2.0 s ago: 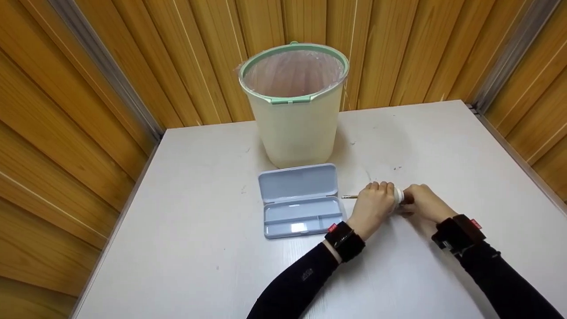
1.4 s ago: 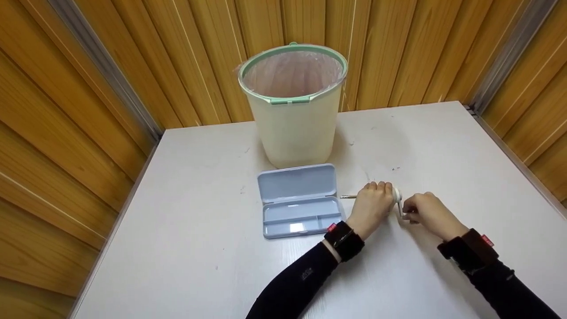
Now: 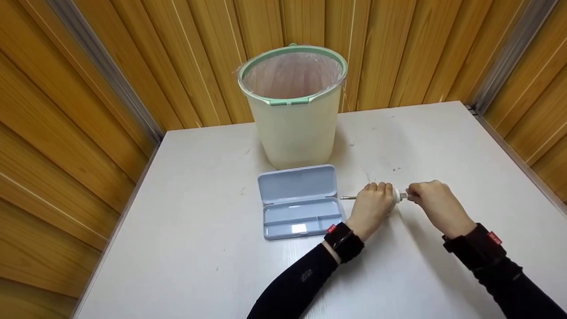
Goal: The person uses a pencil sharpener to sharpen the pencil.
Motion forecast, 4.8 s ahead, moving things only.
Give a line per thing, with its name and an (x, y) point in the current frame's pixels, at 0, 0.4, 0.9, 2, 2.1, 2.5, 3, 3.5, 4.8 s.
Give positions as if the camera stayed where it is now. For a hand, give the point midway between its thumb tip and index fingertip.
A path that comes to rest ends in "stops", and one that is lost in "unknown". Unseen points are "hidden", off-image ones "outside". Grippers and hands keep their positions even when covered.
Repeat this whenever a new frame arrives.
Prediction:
right hand: (411, 203) (410, 198) (410, 194) (405, 183) (405, 182) (401, 184) unknown

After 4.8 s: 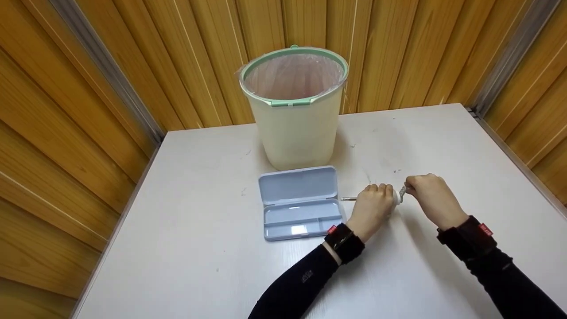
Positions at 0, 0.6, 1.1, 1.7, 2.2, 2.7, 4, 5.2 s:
right hand: (409, 196) (407, 187) (402, 183) (400, 189) (402, 201) (402, 212) (410, 198) (404, 182)

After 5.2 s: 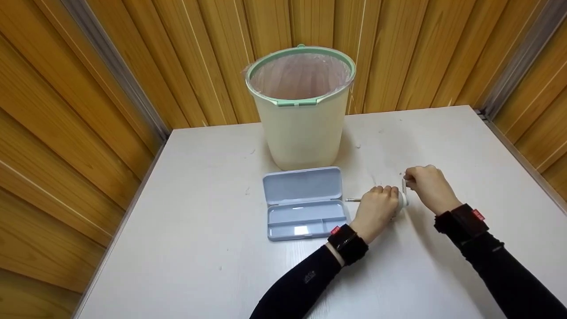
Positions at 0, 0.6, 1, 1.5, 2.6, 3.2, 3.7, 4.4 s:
right hand: (410, 185) (406, 200) (410, 211) (412, 226) (415, 191) (408, 187) (407, 198) (413, 213)

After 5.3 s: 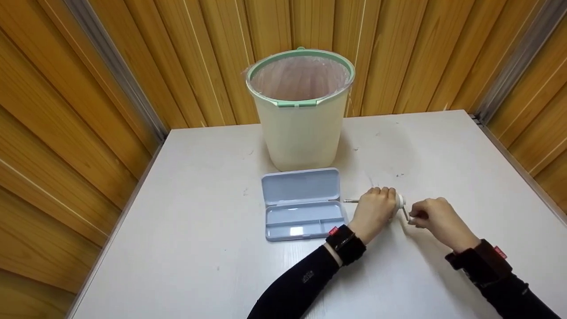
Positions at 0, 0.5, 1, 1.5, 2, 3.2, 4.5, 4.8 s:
left hand: (392, 199) (392, 198) (394, 197) (392, 199) (392, 199) (396, 204) (370, 207) (366, 208)
right hand: (414, 225) (415, 208) (409, 189) (404, 203) (406, 216) (405, 205) (380, 206) (379, 206)

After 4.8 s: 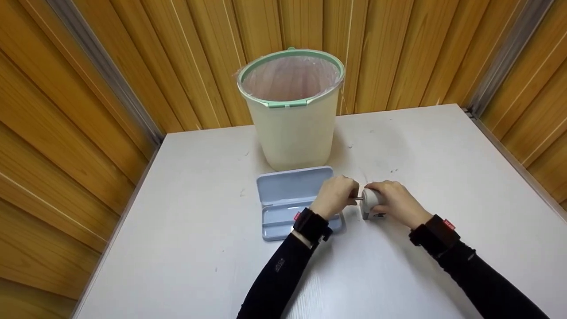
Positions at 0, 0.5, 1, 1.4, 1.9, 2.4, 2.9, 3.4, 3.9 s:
pencil: (355, 198) (352, 199) (322, 187) (317, 180) (313, 173) (300, 186) (291, 207) (293, 212) (275, 215)
left hand: (360, 205) (352, 204) (321, 196) (316, 189) (313, 184) (300, 196) (292, 215) (294, 219) (285, 212)

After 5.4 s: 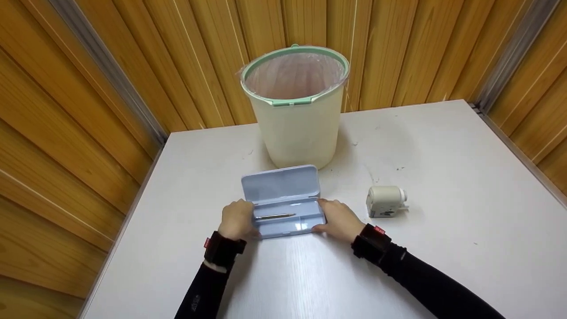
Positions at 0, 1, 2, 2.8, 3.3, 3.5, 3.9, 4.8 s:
white hand-crank pencil sharpener: (384, 201) (381, 202) (371, 199) (361, 196) (362, 201) (359, 199) (356, 194) (346, 182)
left hand: (260, 230) (328, 208) (367, 204) (361, 205) (356, 206) (347, 200) (352, 198) (343, 186)
right hand: (318, 219) (380, 201) (380, 193) (375, 185) (365, 205) (365, 201) (365, 195) (357, 190)

